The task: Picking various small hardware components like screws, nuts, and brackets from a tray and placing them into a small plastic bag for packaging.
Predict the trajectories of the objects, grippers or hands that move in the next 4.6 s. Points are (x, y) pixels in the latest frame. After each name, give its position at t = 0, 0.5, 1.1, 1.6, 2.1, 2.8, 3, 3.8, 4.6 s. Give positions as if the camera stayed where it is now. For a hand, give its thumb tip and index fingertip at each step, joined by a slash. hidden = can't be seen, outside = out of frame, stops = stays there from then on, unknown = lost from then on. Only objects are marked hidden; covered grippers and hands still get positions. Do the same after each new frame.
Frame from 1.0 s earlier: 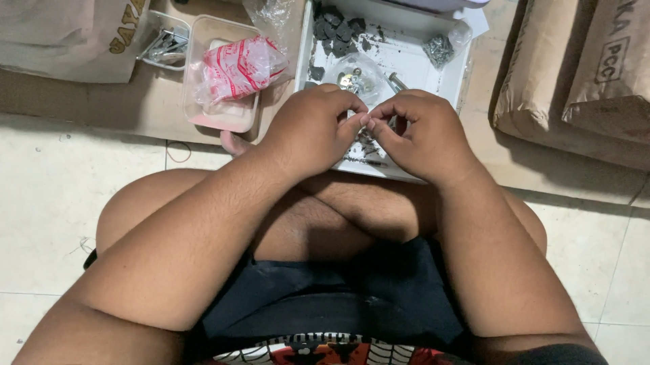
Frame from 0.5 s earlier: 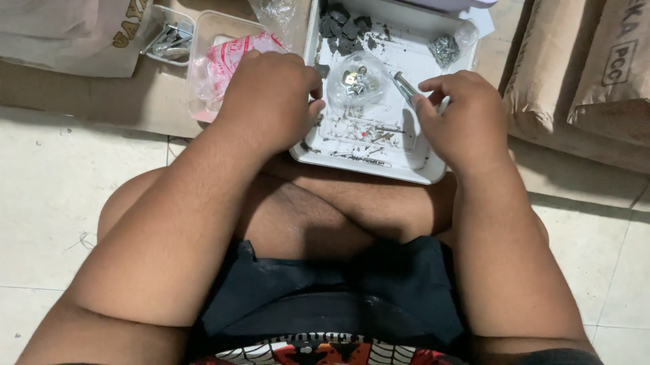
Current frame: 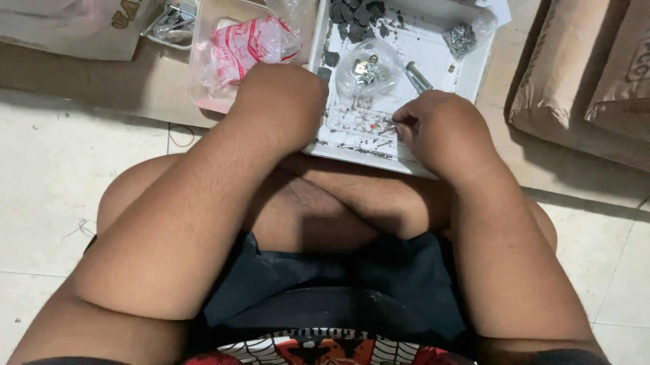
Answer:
thin dark screw: hidden (392, 113) (413, 95) stops
left hand: (303, 107)/(293, 110) (300, 109)/(293, 116) (304, 113)/(292, 125) (301, 121)/(291, 129) (328, 109)/(323, 102) stops
right hand: (405, 130)/(404, 121) (411, 132)/(407, 119) (411, 139)/(407, 130) (403, 145)/(397, 135) (400, 148)/(391, 139) (401, 156)/(378, 149) (406, 157)/(389, 148) (387, 153)/(381, 147) (399, 148)/(391, 136)

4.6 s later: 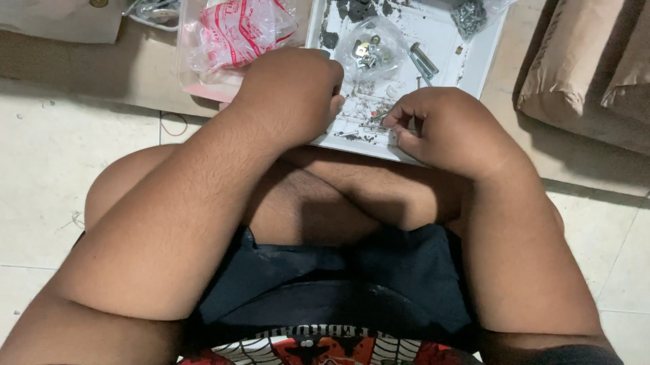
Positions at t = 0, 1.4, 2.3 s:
thin silver screw: (386, 128) (386, 129) (339, 125)
left hand: (332, 98)/(321, 91) (328, 46)/(306, 54) (327, 32)/(301, 50)
right hand: (404, 139)/(395, 126) (404, 131)/(397, 128) (364, 134)/(350, 121)

